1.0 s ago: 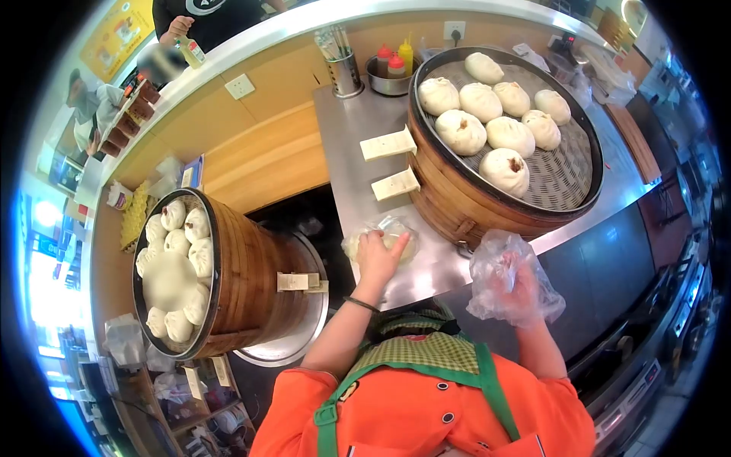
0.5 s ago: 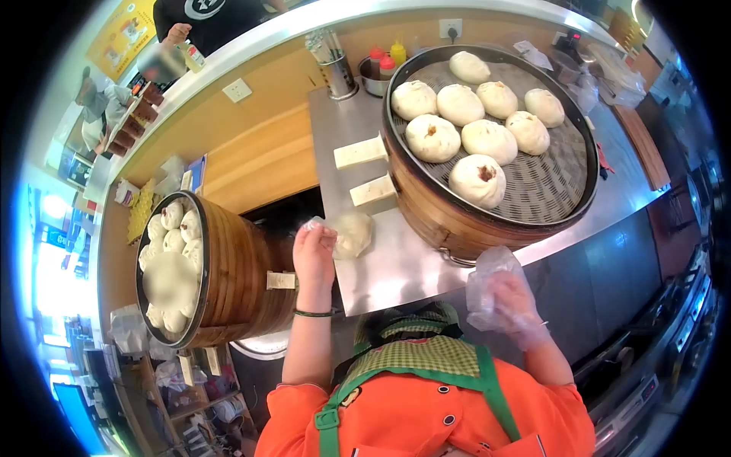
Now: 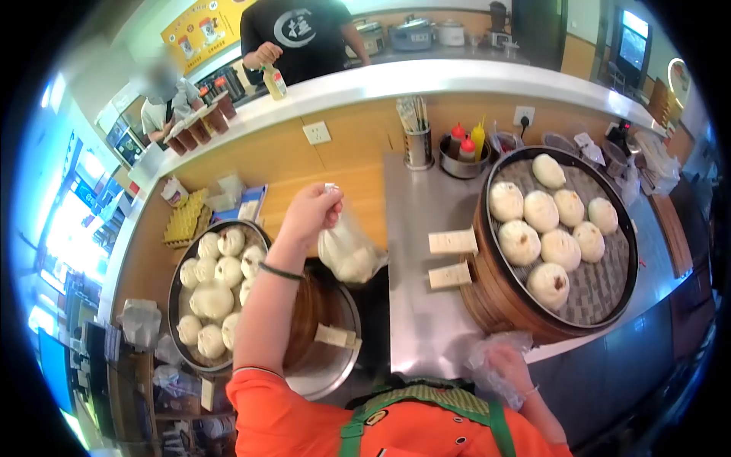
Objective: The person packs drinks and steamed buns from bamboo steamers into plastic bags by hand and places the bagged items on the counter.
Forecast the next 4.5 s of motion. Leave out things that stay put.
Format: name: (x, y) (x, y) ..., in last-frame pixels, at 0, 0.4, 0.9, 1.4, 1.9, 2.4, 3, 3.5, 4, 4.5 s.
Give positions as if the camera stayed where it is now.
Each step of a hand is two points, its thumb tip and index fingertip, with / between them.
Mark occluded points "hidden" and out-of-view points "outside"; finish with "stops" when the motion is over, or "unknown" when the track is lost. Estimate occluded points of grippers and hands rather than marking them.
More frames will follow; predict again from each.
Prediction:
small plastic bag of buns: (349, 249) (344, 158) (393, 205) (415, 221) (420, 187) (369, 150) (354, 136) (348, 67) stops
fuller plastic bag of buns: hidden hidden hidden hidden hidden hidden hidden (609, 284) (609, 284) (627, 285)
empty clear plastic bag: (498, 364) (498, 374) (498, 380) (498, 387) (499, 395) (504, 390) (516, 372) (549, 400) (600, 416) (609, 405)
left hand: (337, 189)/(338, 192) (334, 115)/(331, 107) (389, 158)/(388, 151) (415, 180)/(416, 174) (409, 144)/(410, 139) (366, 84)/(366, 81) (336, 90)/(333, 90) (552, 376)/(566, 368) (609, 274)/(602, 274) (628, 268)/(629, 272)
right hand: (491, 356)/(484, 356) (489, 364)/(485, 362) (490, 369)/(485, 369) (491, 375)/(484, 374) (491, 383)/(487, 381) (499, 379)/(497, 377) (507, 362)/(506, 360) (543, 399)/(543, 400) (597, 415)/(595, 417) (605, 405)/(603, 406)

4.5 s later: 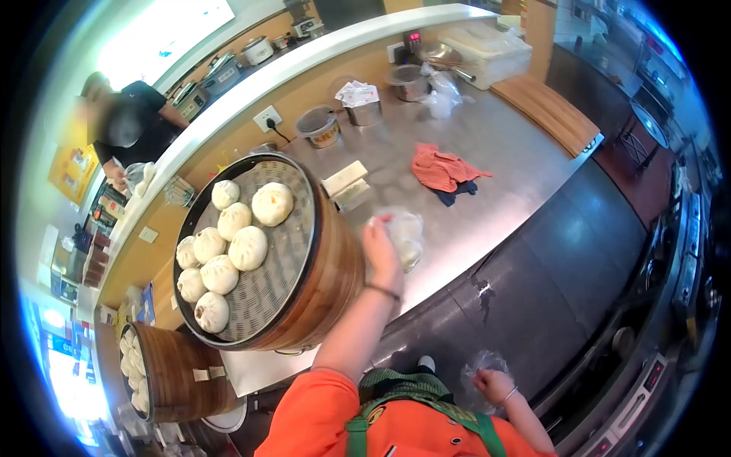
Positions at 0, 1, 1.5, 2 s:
fuller plastic bag of buns: (402, 239) (101, 308) (137, 201) (152, 160)
left hand: (381, 222)/(390, 224) (89, 272)/(93, 272) (116, 167)/(120, 166) (147, 160)/(149, 155)
right hand: (473, 383)/(476, 381) (335, 397)/(343, 395) (271, 369)/(280, 367) (267, 355)/(278, 352)

